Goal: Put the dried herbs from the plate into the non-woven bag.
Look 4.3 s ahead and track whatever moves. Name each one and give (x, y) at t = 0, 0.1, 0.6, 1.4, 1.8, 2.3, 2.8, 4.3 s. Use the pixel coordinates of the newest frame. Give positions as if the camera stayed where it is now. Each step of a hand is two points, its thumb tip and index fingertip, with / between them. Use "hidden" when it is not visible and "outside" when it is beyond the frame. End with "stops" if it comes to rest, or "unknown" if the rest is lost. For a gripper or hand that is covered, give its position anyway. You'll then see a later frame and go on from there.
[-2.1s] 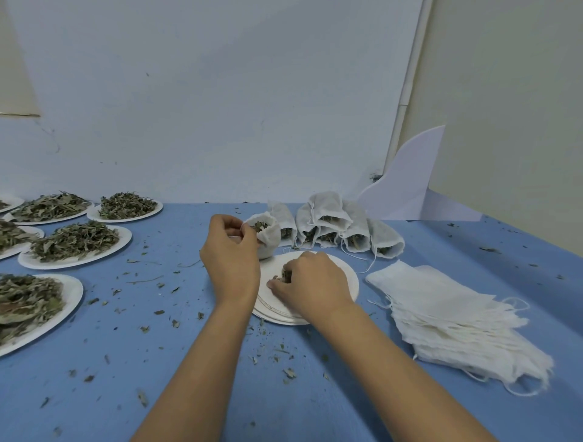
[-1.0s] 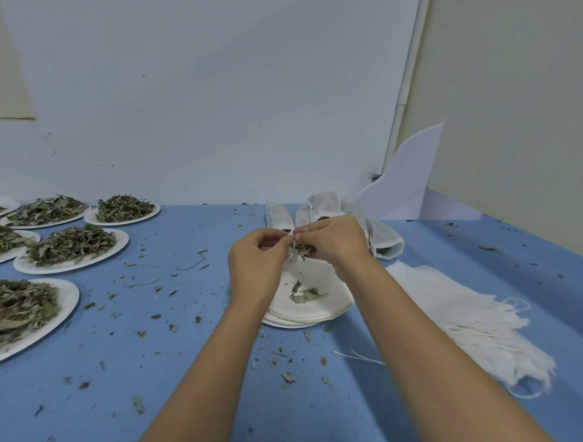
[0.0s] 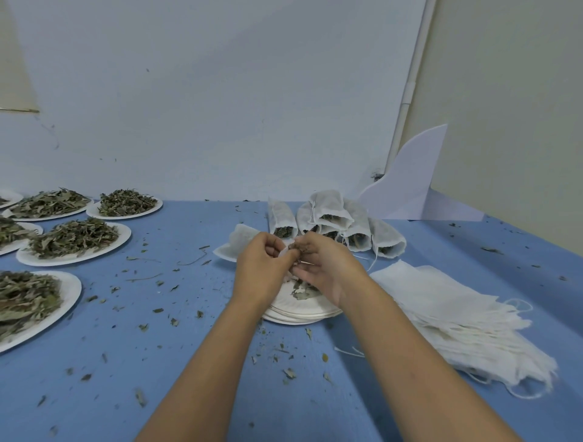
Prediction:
white non-woven drawstring bag: (244, 246) (245, 246) (234, 252) (244, 248) (272, 246) (260, 233) (274, 249) (263, 243)
pinch of dried herbs: (304, 290) (304, 290) (304, 290) (304, 290) (304, 290) (289, 283) (282, 247) hidden
left hand: (297, 248)/(286, 249) (295, 246)/(286, 247) (278, 242)/(272, 247) (289, 238)/(289, 236) (274, 239)/(275, 235) (253, 224)/(251, 223) (267, 221)/(279, 236) (269, 235)/(262, 232)
right hand: (294, 242)/(291, 245) (301, 238)/(296, 241) (285, 252)/(283, 238) (291, 247)/(285, 238) (295, 266)/(295, 253) (294, 279)/(290, 281) (295, 254)/(292, 256) (276, 273)/(274, 282)

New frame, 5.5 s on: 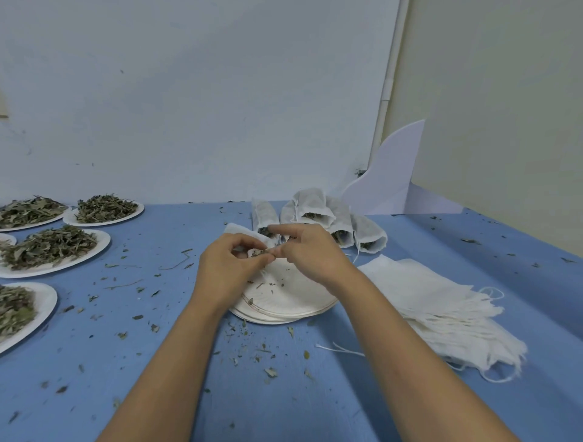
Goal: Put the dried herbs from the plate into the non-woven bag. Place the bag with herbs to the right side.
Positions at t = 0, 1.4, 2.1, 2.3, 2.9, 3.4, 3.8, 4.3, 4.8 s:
white non-woven drawstring bag: (251, 239) (268, 234) (265, 235) (265, 236) (271, 233) (281, 233) (276, 236) (279, 166) (278, 193)
left hand: (274, 252)/(265, 244) (268, 236)/(261, 232) (248, 233)/(242, 232) (244, 234)/(244, 235) (253, 238)/(243, 229) (257, 233)/(267, 235) (250, 232)/(262, 233) (264, 249)/(280, 251) (253, 236)/(272, 235)
right hand: (274, 249)/(266, 225) (285, 235)/(280, 238) (284, 234)/(279, 236) (285, 234)/(281, 235) (290, 234)/(282, 233) (280, 238)/(285, 205) (283, 243)/(279, 236) (286, 174)/(281, 163) (272, 212)/(269, 204)

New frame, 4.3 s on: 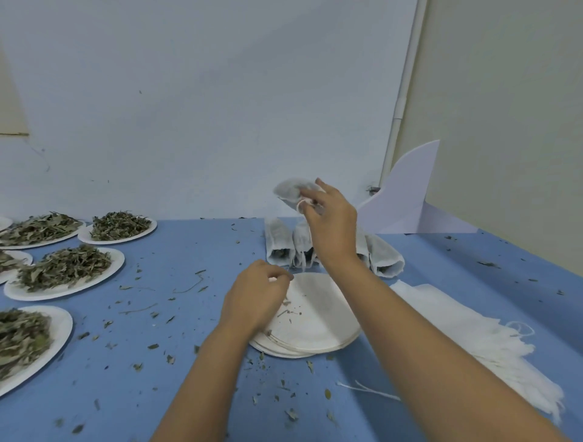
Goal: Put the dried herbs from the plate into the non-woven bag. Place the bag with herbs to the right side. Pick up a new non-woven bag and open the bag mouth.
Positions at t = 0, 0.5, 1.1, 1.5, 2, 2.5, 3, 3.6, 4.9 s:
white non-woven drawstring bag: (298, 193) (295, 217) (298, 223) stops
white non-woven drawstring bag: (439, 311) (439, 311) (452, 320) (443, 318) (341, 264) (262, 256) (281, 271) (282, 270) (285, 266)
stack of white paper plates: (305, 314) (305, 314) (300, 316) (279, 309) (283, 315) stops
left hand: (281, 275)/(298, 278) (269, 261)/(289, 261) (369, 334)/(352, 295) (328, 317)/(312, 292) (301, 243)/(321, 264) (250, 249)/(235, 218) (264, 253)/(269, 250) (278, 269)/(273, 252) (272, 261)/(274, 265)
right hand: (304, 200)/(299, 188) (287, 235)/(284, 226) (374, 295)/(383, 295) (385, 295)/(382, 302) (332, 292)/(313, 255) (265, 259)/(266, 241) (288, 258)/(283, 242) (290, 271)/(287, 242) (294, 261)/(303, 266)

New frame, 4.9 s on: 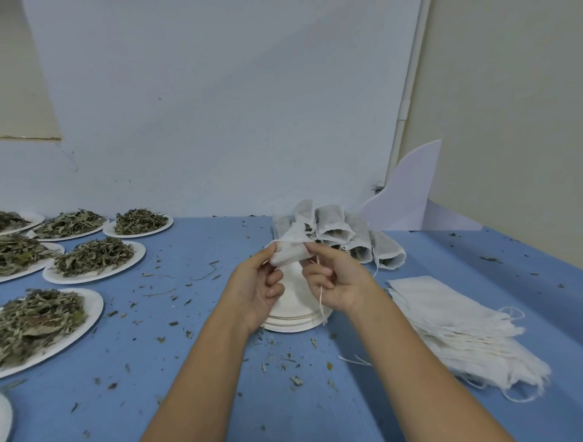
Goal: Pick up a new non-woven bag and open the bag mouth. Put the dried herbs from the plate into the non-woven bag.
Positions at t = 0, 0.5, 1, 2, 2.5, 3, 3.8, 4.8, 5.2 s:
white non-woven drawstring bag: (291, 246) (283, 247) (265, 241) (208, 229) (177, 232) (185, 232) (212, 173) (218, 222) (235, 234)
white paper plate of herbs: (36, 330) (36, 330) (36, 330) (36, 330) (71, 321) (98, 313) (273, 267) (287, 283) (287, 283)
clump of dried herbs: (39, 322) (39, 322) (39, 322) (39, 322) (66, 315) (88, 309) (273, 261) (274, 278) (274, 278)
left hand: (279, 248)/(281, 250) (284, 258)/(281, 259) (260, 254)/(266, 267) (172, 235)/(181, 224) (139, 229)/(154, 220) (152, 228)/(166, 222) (192, 183)/(204, 197) (239, 230)/(252, 233) (206, 231)/(219, 244)
right hand: (300, 248)/(307, 252) (289, 259)/(300, 255) (287, 260)/(282, 256) (207, 283)/(199, 287) unknown

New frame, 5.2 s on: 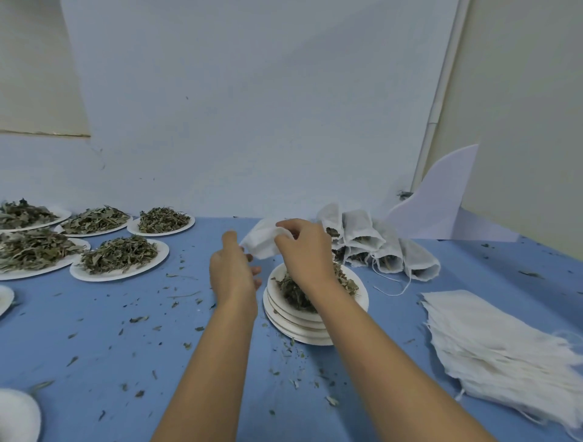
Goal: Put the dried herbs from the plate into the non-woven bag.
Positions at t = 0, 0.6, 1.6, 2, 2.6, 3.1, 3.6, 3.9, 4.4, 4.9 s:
white non-woven drawstring bag: (264, 238) (268, 241) (262, 255) (256, 263) (259, 260) (263, 260) (268, 260) (274, 258) (276, 261) (286, 264)
clump of dried herbs: (308, 289) (308, 289) (308, 289) (308, 289) (308, 289) (314, 286) (314, 286) (319, 276) (319, 274) (326, 256)
left hand: (235, 234)/(247, 248) (210, 255)/(218, 265) (242, 255)/(242, 245) (240, 259)/(244, 257) (236, 249)/(234, 236) (241, 247)/(242, 240) (247, 245)/(247, 238) (254, 247)/(254, 243) (256, 248)/(256, 245) (270, 253)/(276, 263)
right hand: (285, 236)/(275, 222) (292, 241)/(286, 226) (280, 245)/(277, 245) (265, 273)/(258, 258) (291, 291)/(292, 254) (298, 278)/(302, 241) (321, 282)/(316, 265) (329, 262)/(327, 245) (326, 259)/(327, 244) (327, 245)/(324, 232)

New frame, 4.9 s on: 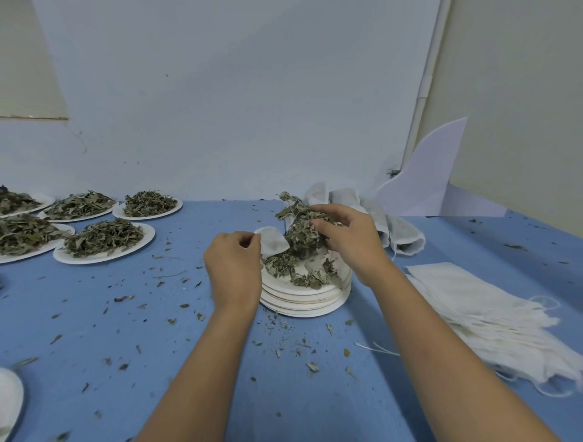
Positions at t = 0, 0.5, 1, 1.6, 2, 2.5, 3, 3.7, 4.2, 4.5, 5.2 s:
white non-woven drawstring bag: (270, 241) (266, 232) (251, 221) (233, 231) (245, 227) (248, 222) (261, 223) (283, 214) (295, 215) (299, 212) (292, 216)
clump of dried herbs: (304, 227) (293, 248) (297, 240) (287, 234) (294, 237) (285, 238) (286, 243) (299, 238) (296, 236) (299, 231) (292, 234)
left hand: (253, 229)/(259, 239) (258, 226)/(261, 230) (284, 228)/(288, 227) (290, 219)/(270, 215) (286, 233)/(275, 231) (278, 235)/(268, 221) (284, 224)/(276, 220) (301, 228)/(290, 220) (269, 219)/(273, 217) (290, 212)/(287, 218) (289, 228)/(275, 227)
right hand: (309, 219)/(306, 206) (305, 232)/(295, 224) (297, 228)/(300, 216) (294, 226)/(277, 210) (309, 218)/(296, 213) (289, 224)/(282, 221) (289, 225)/(280, 224) (308, 216)/(302, 217) (300, 228)/(293, 231) (308, 220)/(303, 221) (301, 224)/(297, 227)

